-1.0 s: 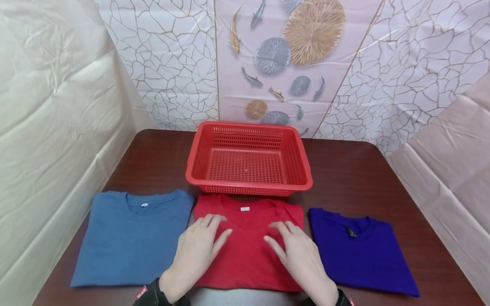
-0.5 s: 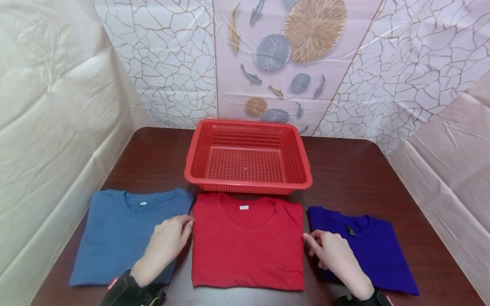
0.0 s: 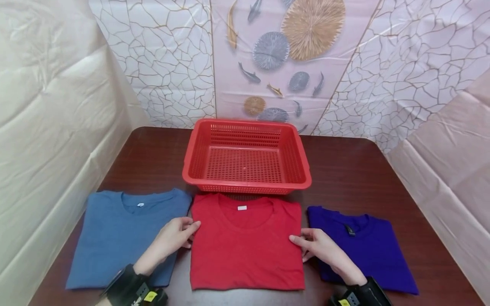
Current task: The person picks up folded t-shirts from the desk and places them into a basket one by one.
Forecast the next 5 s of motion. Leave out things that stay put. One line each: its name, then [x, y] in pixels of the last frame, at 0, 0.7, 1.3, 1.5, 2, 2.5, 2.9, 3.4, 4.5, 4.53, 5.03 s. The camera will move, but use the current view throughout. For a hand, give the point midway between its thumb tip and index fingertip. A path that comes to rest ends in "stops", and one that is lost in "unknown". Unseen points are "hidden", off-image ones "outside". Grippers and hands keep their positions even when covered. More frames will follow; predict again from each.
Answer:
red folded t-shirt: [247, 241] [246, 238] [252, 250] [254, 244] [255, 201] [253, 160] [250, 153] [249, 158] [244, 162] stops
left hand: [205, 225] [213, 215] [207, 222] [207, 214] [209, 175] [216, 140] [219, 135] [222, 144] [234, 179] [234, 179] [241, 161]
right hand: [296, 237] [287, 226] [300, 237] [305, 233] [307, 192] [296, 152] [288, 144] [286, 150] [271, 181] [271, 180] [265, 165]

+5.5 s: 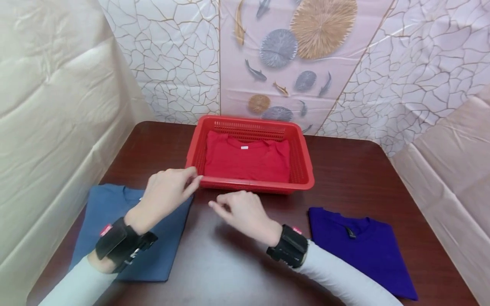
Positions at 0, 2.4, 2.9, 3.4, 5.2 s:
gray-blue folded t-shirt: [132, 229] [121, 225] [148, 202] [195, 174] [252, 159]
right hand: [221, 208] [176, 196] [200, 174] [243, 152] [283, 152]

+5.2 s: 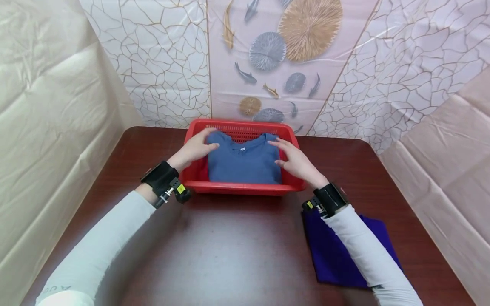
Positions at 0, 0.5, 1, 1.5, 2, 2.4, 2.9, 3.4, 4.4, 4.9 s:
dark purple folded t-shirt: [343, 252] [343, 252] [343, 252] [343, 252] [343, 252] [343, 252] [348, 247] [346, 248] [349, 249] [354, 252]
right hand: [275, 154] [266, 176] [269, 171] [297, 183] [360, 219] [393, 237] [384, 237] [372, 238] [371, 239] [383, 247]

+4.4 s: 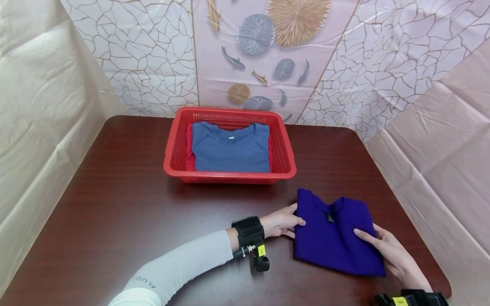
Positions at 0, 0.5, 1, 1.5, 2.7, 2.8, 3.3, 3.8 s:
dark purple folded t-shirt: [337, 235] [341, 238] [346, 221] [329, 193] [244, 143] [239, 142] [230, 148] [228, 151]
left hand: [309, 213] [312, 211] [315, 193] [296, 168] [219, 129] [215, 128] [210, 135] [207, 132]
right hand: [356, 225] [368, 232] [376, 217] unknown

